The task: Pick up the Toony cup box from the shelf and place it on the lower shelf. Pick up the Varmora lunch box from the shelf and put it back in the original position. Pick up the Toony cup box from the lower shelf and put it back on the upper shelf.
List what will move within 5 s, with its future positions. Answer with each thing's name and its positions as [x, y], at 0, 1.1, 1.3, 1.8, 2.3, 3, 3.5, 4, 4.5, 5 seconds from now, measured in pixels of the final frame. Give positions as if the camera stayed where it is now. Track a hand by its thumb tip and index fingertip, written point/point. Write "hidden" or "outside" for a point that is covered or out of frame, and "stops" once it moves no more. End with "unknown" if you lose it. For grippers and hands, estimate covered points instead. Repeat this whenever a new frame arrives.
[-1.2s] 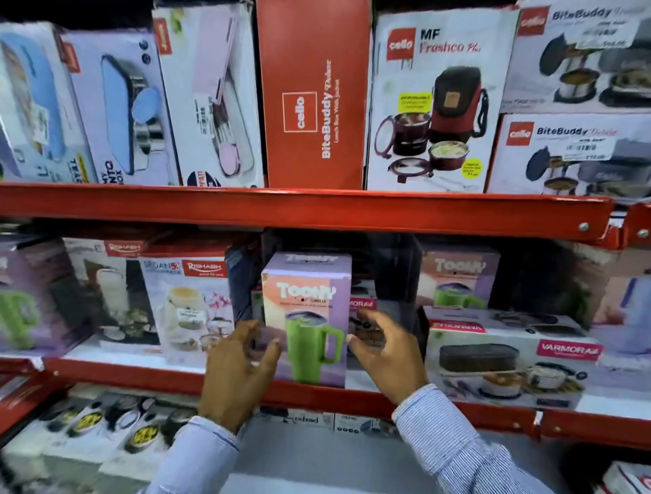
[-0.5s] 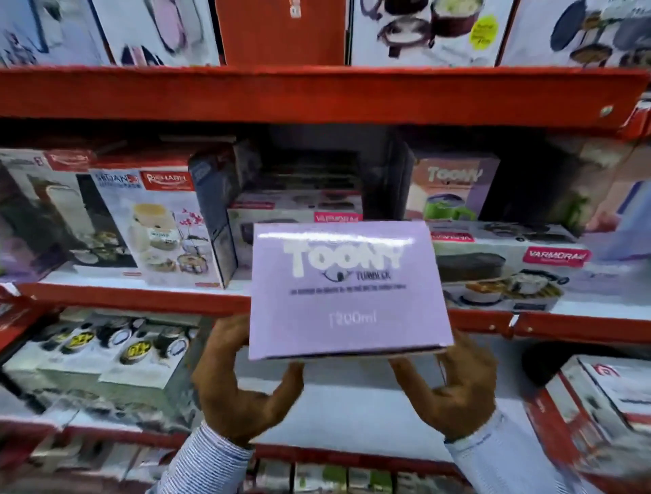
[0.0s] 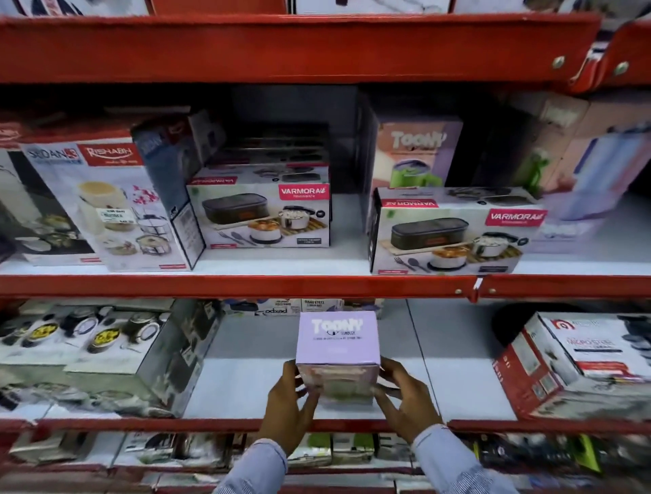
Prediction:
purple Toony tumbler box: [339, 356] [348, 356] [348, 356] [348, 356] [348, 356] [348, 356] [348, 356] [351, 354] [371, 274] [427, 202]
Varmora lunch box carton: [455, 233] [455, 233] [457, 222] [337, 195] [249, 233] stops
left hand: [321, 389]/[315, 364] [392, 256]/[366, 222] [392, 250]/[369, 211] [266, 224]/[230, 178] [202, 264]/[167, 231] [194, 262]/[158, 238] [315, 388]/[301, 356] [315, 376]/[310, 344] [336, 280]/[320, 241] [402, 208]/[378, 171]
right hand: [370, 386]/[373, 354] [501, 249]/[526, 229] [503, 241]/[517, 221] [416, 229]/[430, 191] [313, 262]/[328, 224] [337, 267]/[341, 224] [396, 385]/[392, 349] [384, 378]/[386, 346] [423, 284]/[422, 253] [474, 210]/[483, 183]

